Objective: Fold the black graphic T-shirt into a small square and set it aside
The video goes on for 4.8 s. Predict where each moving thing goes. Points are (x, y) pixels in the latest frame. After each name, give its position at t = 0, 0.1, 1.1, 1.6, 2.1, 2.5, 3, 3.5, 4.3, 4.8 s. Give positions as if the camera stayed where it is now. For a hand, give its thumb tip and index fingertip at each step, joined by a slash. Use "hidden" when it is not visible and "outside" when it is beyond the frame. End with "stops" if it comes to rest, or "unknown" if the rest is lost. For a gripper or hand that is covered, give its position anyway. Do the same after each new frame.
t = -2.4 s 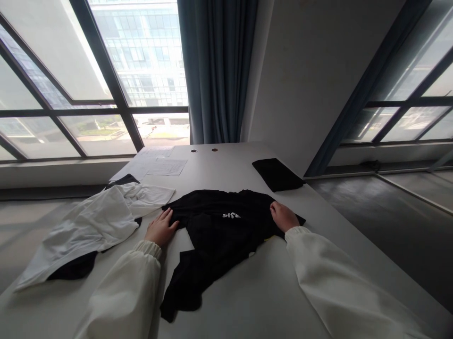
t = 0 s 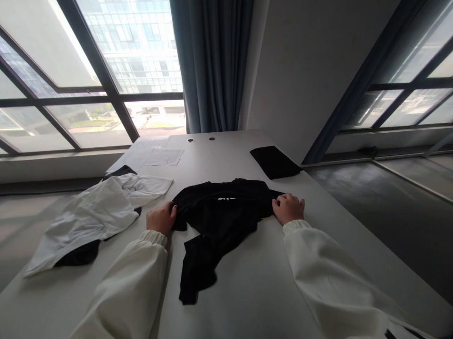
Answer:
black graphic T-shirt: (221, 218) (220, 219) (223, 258) (224, 251) stops
left hand: (175, 206)/(172, 202) (183, 205)/(183, 198) (218, 218)/(215, 219) (217, 207)/(216, 196) (215, 207)/(211, 195) (213, 208)/(205, 196) (209, 210)/(203, 198) (209, 209)/(205, 195) unknown
right hand: (274, 200)/(274, 204) (264, 200)/(262, 199) (233, 213)/(235, 217) (228, 206)/(228, 195) (231, 210)/(229, 198) (235, 209)/(236, 197) (240, 205)/(242, 194) (240, 206)/(240, 195) (241, 207)/(240, 195) (235, 213)/(235, 199)

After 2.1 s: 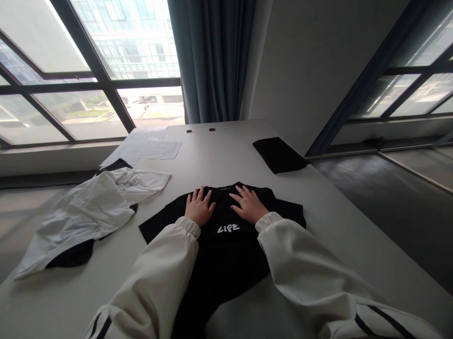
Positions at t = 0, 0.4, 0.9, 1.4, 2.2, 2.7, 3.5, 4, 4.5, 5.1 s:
right hand: (232, 206)/(230, 193) (237, 205)/(238, 192) (242, 201)/(243, 189) (242, 202)/(242, 190) (242, 202)/(242, 190) (237, 209)/(237, 195) (236, 208)/(236, 194) (256, 206)/(255, 193) (282, 207)/(279, 197) (289, 198)/(290, 198)

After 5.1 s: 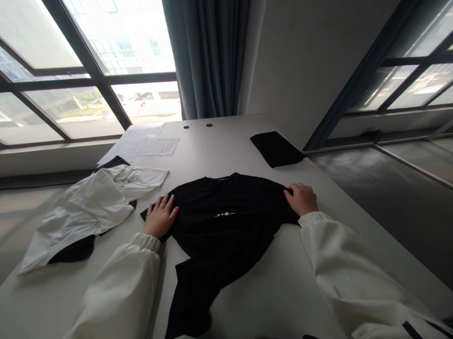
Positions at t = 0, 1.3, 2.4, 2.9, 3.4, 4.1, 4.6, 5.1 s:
black graphic T-shirt: (221, 235) (221, 224) (221, 214) (221, 218) (220, 220) (220, 223) stops
left hand: (176, 208)/(173, 195) (191, 203)/(189, 190) (189, 189)/(188, 181) (192, 238)/(207, 229) (186, 226)/(191, 225) (185, 219)/(191, 221) (230, 219)/(233, 203) (232, 215)/(229, 200)
right hand: (286, 191)/(288, 191) (261, 196)/(261, 183) (264, 178)/(262, 174) (251, 217)/(240, 216) (243, 220)/(251, 226) (255, 214)/(252, 213) (253, 213)/(248, 209) (259, 188)/(259, 180)

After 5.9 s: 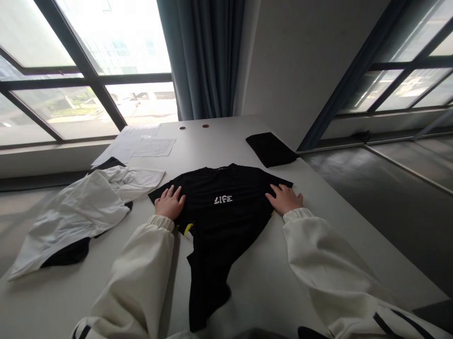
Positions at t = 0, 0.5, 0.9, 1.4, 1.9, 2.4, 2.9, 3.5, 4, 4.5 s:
left hand: (186, 195)/(183, 188) (165, 198)/(151, 191) (158, 192)/(155, 185) (181, 194)/(181, 178) (199, 203)/(207, 191) (183, 216)/(182, 202) (176, 210)/(178, 206) (178, 211)/(176, 216) (203, 188)/(201, 182) (199, 181)/(193, 173)
right hand: (267, 192)/(271, 185) (269, 190)/(273, 186) (270, 190)/(273, 186) (230, 188)/(227, 185) (205, 184)/(199, 180) (207, 192)/(202, 188) (202, 199)/(197, 191) (204, 200)/(206, 192) (205, 205)/(204, 193) (241, 193)/(245, 183)

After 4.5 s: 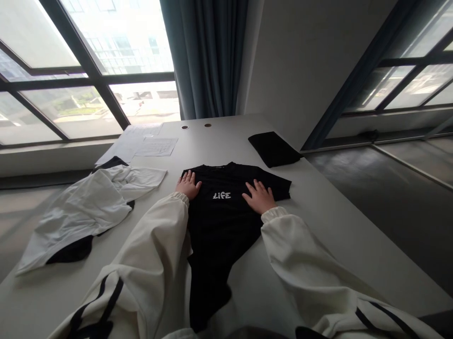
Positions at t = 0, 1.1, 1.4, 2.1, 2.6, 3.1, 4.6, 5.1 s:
left hand: (201, 181)/(195, 173) (224, 177)/(220, 168) (222, 175)/(218, 167) (272, 212)/(270, 201) (273, 216)/(274, 205) unknown
right hand: (243, 193)/(246, 183) (273, 191)/(279, 183) (276, 191)/(277, 185) (284, 180)/(281, 178) (277, 183)/(284, 181) (286, 176)/(285, 174) (285, 180)/(284, 173) (277, 187)/(276, 171)

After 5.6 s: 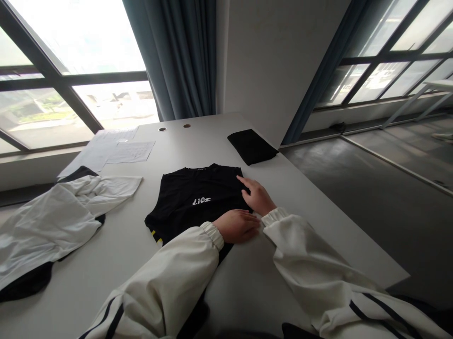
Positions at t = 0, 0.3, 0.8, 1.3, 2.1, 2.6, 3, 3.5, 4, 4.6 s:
left hand: (257, 230)/(256, 227) (233, 198)/(233, 205) (235, 206)/(238, 199) (239, 206)/(238, 207) (186, 196)/(184, 187) (174, 182)/(167, 175) (160, 188)/(160, 180) (163, 190)/(162, 181) unknown
right hand: (243, 190)/(235, 175) (239, 195)/(231, 184) (250, 204)/(247, 201) (250, 201)/(247, 204) (226, 200)/(225, 186) (224, 188)/(220, 176) (221, 182)/(221, 179) (213, 185)/(214, 182) (220, 172)/(225, 164) (231, 195)/(229, 187)

